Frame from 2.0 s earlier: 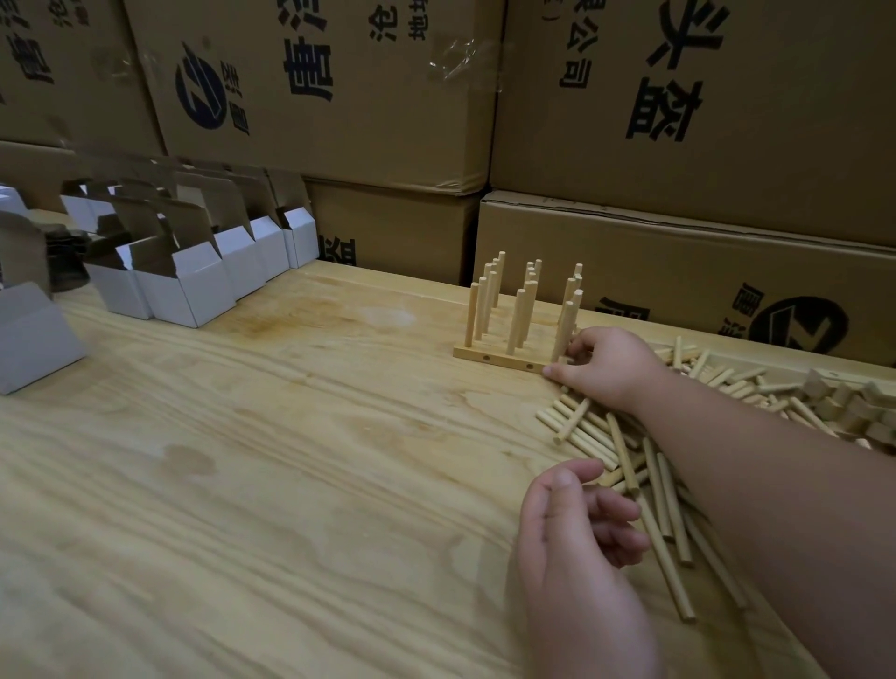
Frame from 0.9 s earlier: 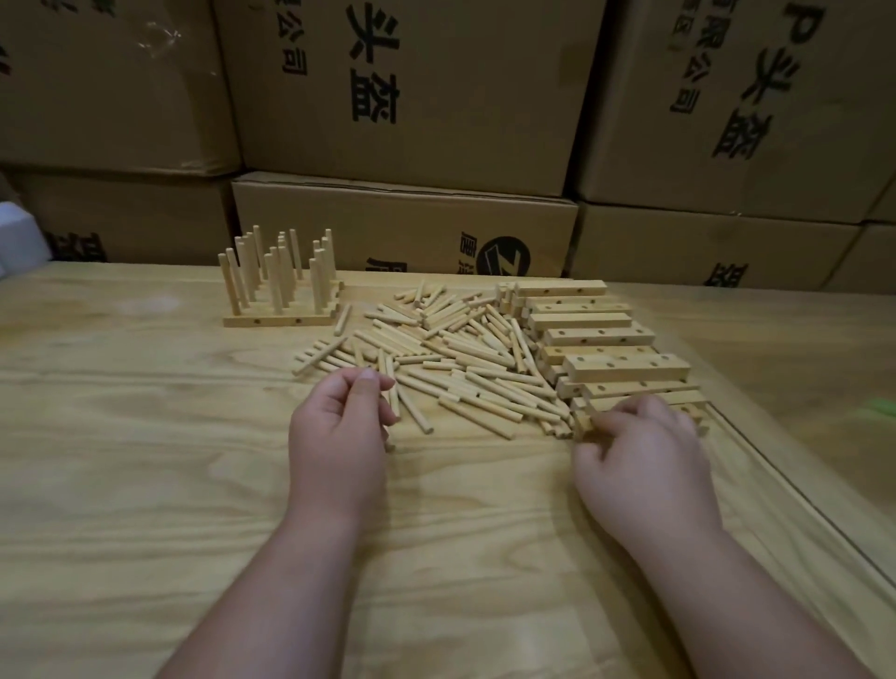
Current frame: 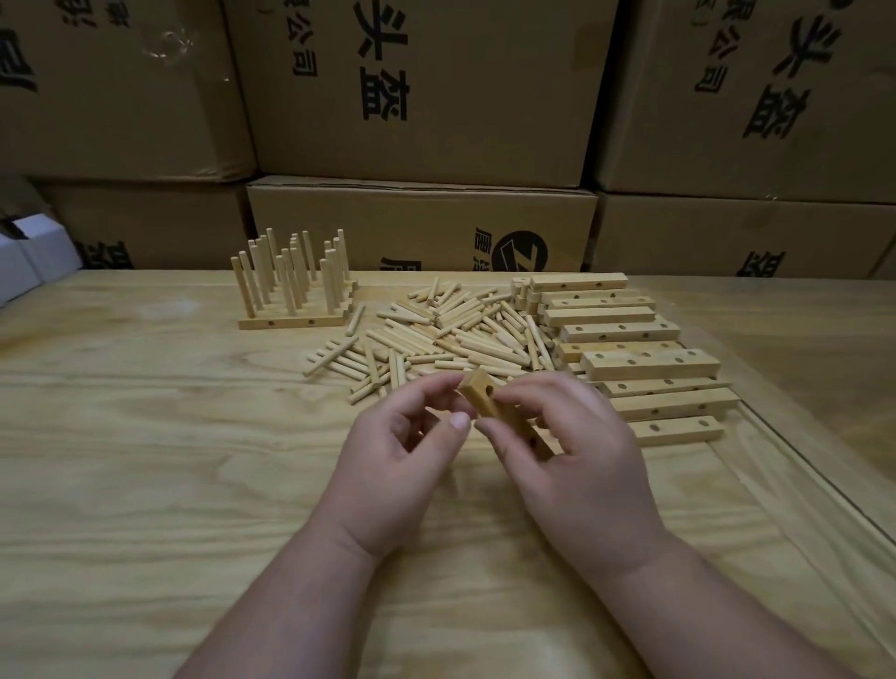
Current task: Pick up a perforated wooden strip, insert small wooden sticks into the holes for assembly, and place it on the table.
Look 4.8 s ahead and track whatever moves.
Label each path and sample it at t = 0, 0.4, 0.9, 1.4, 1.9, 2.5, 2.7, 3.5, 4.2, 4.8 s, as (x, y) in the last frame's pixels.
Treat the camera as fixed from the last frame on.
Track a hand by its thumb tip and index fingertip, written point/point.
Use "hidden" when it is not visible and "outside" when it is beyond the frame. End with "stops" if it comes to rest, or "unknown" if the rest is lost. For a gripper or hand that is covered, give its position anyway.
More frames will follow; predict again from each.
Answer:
perforated wooden strip: (507, 416) (400, 455) (401, 463) (412, 474) (410, 470) (411, 469) (400, 455) stops
small wooden stick: (484, 418) (484, 418) (487, 427) (491, 405) (479, 405) (486, 398) (447, 360) (435, 353) (439, 357) (450, 364)
small wooden stick: hidden hidden hidden hidden hidden hidden hidden (496, 424) (510, 432) (466, 424)
left hand: (463, 418)/(472, 382) (381, 368)/(408, 387) (377, 367)/(421, 388) (405, 380)/(441, 397) (403, 376)/(430, 407) (410, 371)/(437, 394) (379, 368)/(423, 393) (367, 365)/(409, 381) (371, 366)/(410, 386) (381, 366)/(413, 395)
right hand: (487, 420)/(498, 397) (515, 410)/(503, 383) (501, 440)/(489, 432) (515, 417)/(506, 409) (502, 422)/(492, 410) (506, 403)/(496, 377) (520, 397)/(521, 350) (504, 439)/(496, 402) (505, 429)/(514, 417) (478, 437)/(473, 426)

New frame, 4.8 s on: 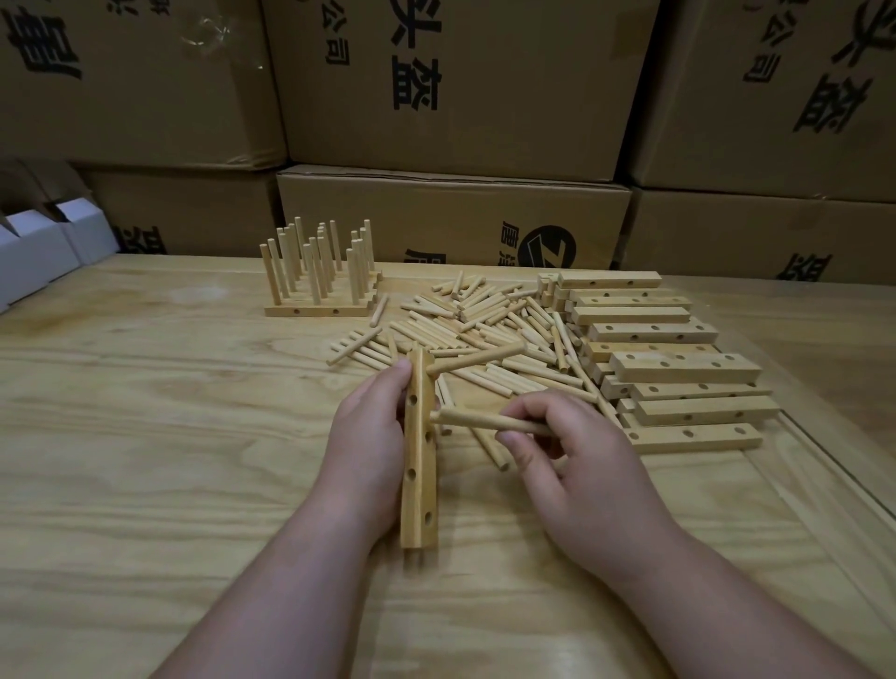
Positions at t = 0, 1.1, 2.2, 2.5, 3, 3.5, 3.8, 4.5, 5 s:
perforated wooden strip: (420, 447) (412, 446) (395, 429) (397, 432) (403, 434) (412, 413) (395, 375) (304, 316) (314, 316)
small wooden stick: (476, 358) (481, 374) (421, 332) (438, 343) (452, 352) (414, 319) (364, 291) (248, 282) (269, 281)
small wooden stick: (491, 421) (471, 446) (443, 387) (454, 403) (466, 415) (453, 364) (422, 320) (294, 277) (313, 281)
small wooden stick: hidden (486, 435) (473, 469) (473, 481) (474, 493) (498, 426) (486, 354) (339, 272) (357, 281)
left hand: (406, 358)/(438, 389) (404, 353)/(437, 384) (368, 352)/(405, 365) (367, 349)/(402, 377) (374, 349)/(412, 374) (358, 350)/(395, 360) (327, 348)/(364, 343) (314, 371)/(346, 362) (322, 371)/(357, 365)
right hand: (504, 435)/(498, 423) (494, 444)/(488, 452) (498, 467)/(478, 455) (492, 484)/(473, 470) (482, 495)/(469, 501) (475, 467)/(479, 463) (448, 412)/(458, 412) (340, 306)/(348, 298) (355, 312)/(368, 319)

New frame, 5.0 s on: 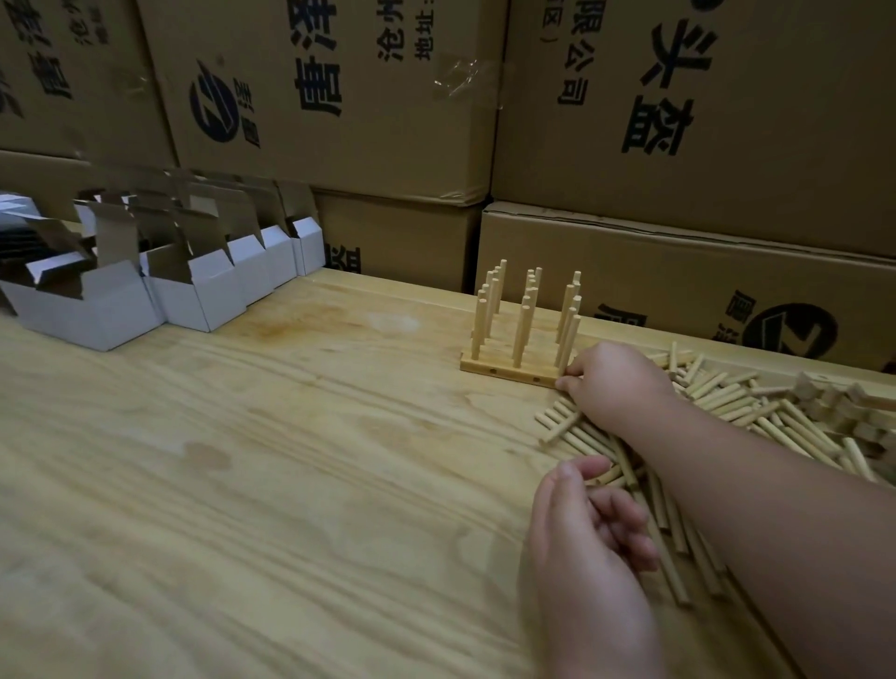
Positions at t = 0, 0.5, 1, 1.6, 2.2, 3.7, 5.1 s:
perforated wooden strip: hidden hidden hidden outside outside (824, 606) (785, 560)
small wooden stick: hidden hidden outside outside outside outside (869, 598)
left hand: (558, 467)/(606, 472) (566, 466)/(615, 473) (584, 467)/(630, 480) (662, 482)/(736, 522) (694, 500)/(747, 535) (839, 574)/(770, 522) (804, 543)/(796, 524)
right hand: (558, 377)/(570, 387) (565, 364)/(580, 382) (869, 492)/(882, 508) outside outside outside (895, 638)/outside

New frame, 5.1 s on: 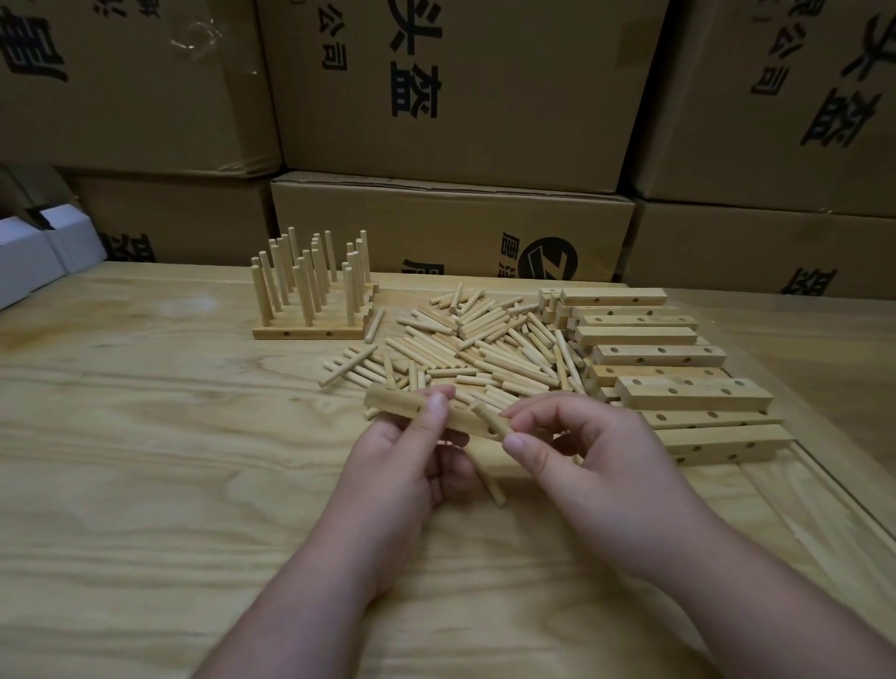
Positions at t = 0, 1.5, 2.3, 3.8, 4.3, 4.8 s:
perforated wooden strip: (437, 413) (442, 499) (448, 506) (402, 467) (409, 455) (414, 459)
small wooden stick: (497, 424) (527, 416) (530, 422) (450, 362) (445, 354) (467, 365)
small wooden stick: (484, 477) (484, 477) (484, 477) (490, 467) (477, 439) (477, 440)
left hand: (445, 397)/(464, 390) (452, 399)/(487, 418) (470, 401)/(491, 408) (385, 389)/(431, 388) (379, 377)/(431, 400) (390, 374)/(432, 397)
right hand: (506, 444)/(509, 445) (519, 424)/(520, 418) (514, 432)/(513, 422) (499, 478)/(516, 479) (505, 448)/(503, 442) (503, 451)/(496, 436)

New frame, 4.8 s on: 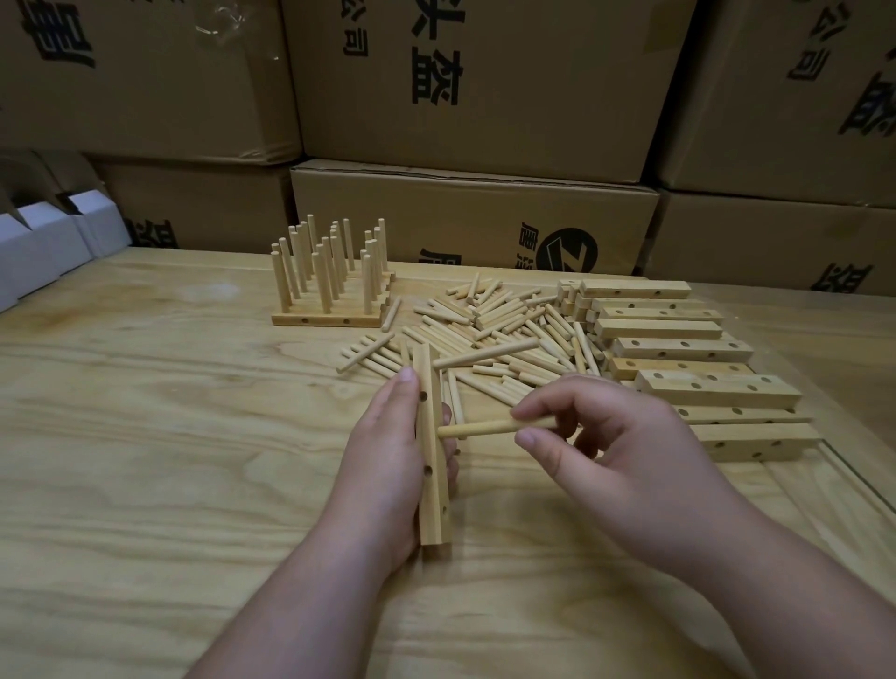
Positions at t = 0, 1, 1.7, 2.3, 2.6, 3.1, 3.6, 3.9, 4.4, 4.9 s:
perforated wooden strip: (431, 445) (424, 445) (431, 450) (449, 465) (451, 466) (449, 469) (378, 426) (377, 427) (378, 429) (395, 429)
small wooden stick: (486, 353) (483, 357) (491, 361) (525, 381) (525, 384) (528, 389) (360, 315) (354, 317) (350, 318) (419, 324)
small wooden stick: (496, 427) (490, 424) (496, 432) (512, 463) (513, 464) (511, 467) (381, 369) (379, 368) (377, 369) (440, 386)
small wooden stick: hidden hidden hidden hidden hidden hidden (418, 422) (418, 422) (423, 453) (478, 453)
left hand: (409, 360)/(450, 384) (401, 362)/(443, 397) (412, 362)/(465, 378) (443, 373)/(491, 392) (441, 377)/(488, 397) (444, 379)/(492, 399) (344, 362)/(398, 380) (340, 364)/(385, 362) (342, 367)/(390, 374) (361, 360)/(413, 361)
right hand: (522, 440)/(516, 424) (535, 423)/(522, 411) (538, 409)/(552, 454) (489, 475)/(475, 465) (486, 474)/(487, 472) (479, 478)/(488, 480) (459, 511)/(441, 448) (436, 528)/(415, 446) (424, 520)/(409, 483) (495, 454)/(491, 452)

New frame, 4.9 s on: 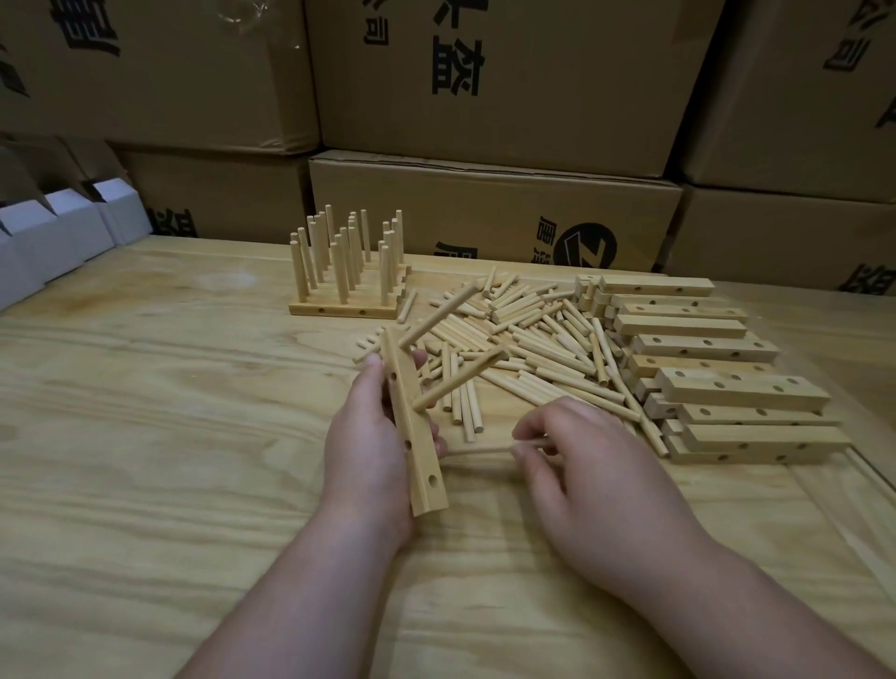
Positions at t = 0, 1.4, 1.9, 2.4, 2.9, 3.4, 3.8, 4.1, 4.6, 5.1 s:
perforated wooden strip: (413, 420) (414, 410) (422, 407) (459, 389) (345, 283) (326, 321) (329, 315) (322, 314) (323, 317) (330, 315)
small wooden stick: (438, 315) (462, 319) (436, 312) (441, 296) (294, 216) (279, 282) (286, 274) stops
small wooden stick: (458, 378) (475, 386) (470, 362) (500, 339) (356, 232) (325, 283) (330, 274) stops
small wooden stick: (496, 447) (487, 462) (511, 425) (565, 387) (424, 252) (378, 285) stops
left hand: (380, 350)/(432, 352) (394, 346)/(438, 341) (396, 355)/(425, 358) (437, 358)/(449, 341) (441, 372)/(460, 370) (451, 372)/(461, 382) (453, 373)/(455, 376) (449, 372)/(445, 380) (441, 371)/(444, 379) (467, 382)/(469, 385)
right hand: (513, 448)/(509, 445) (493, 457)/(498, 478) (470, 492)/(488, 475) (524, 441)/(532, 444) (408, 295)/(413, 286) (379, 318)/(385, 313) (384, 310)/(391, 319) (370, 319)/(386, 322) (379, 316)/(387, 321) (433, 310)/(427, 316)

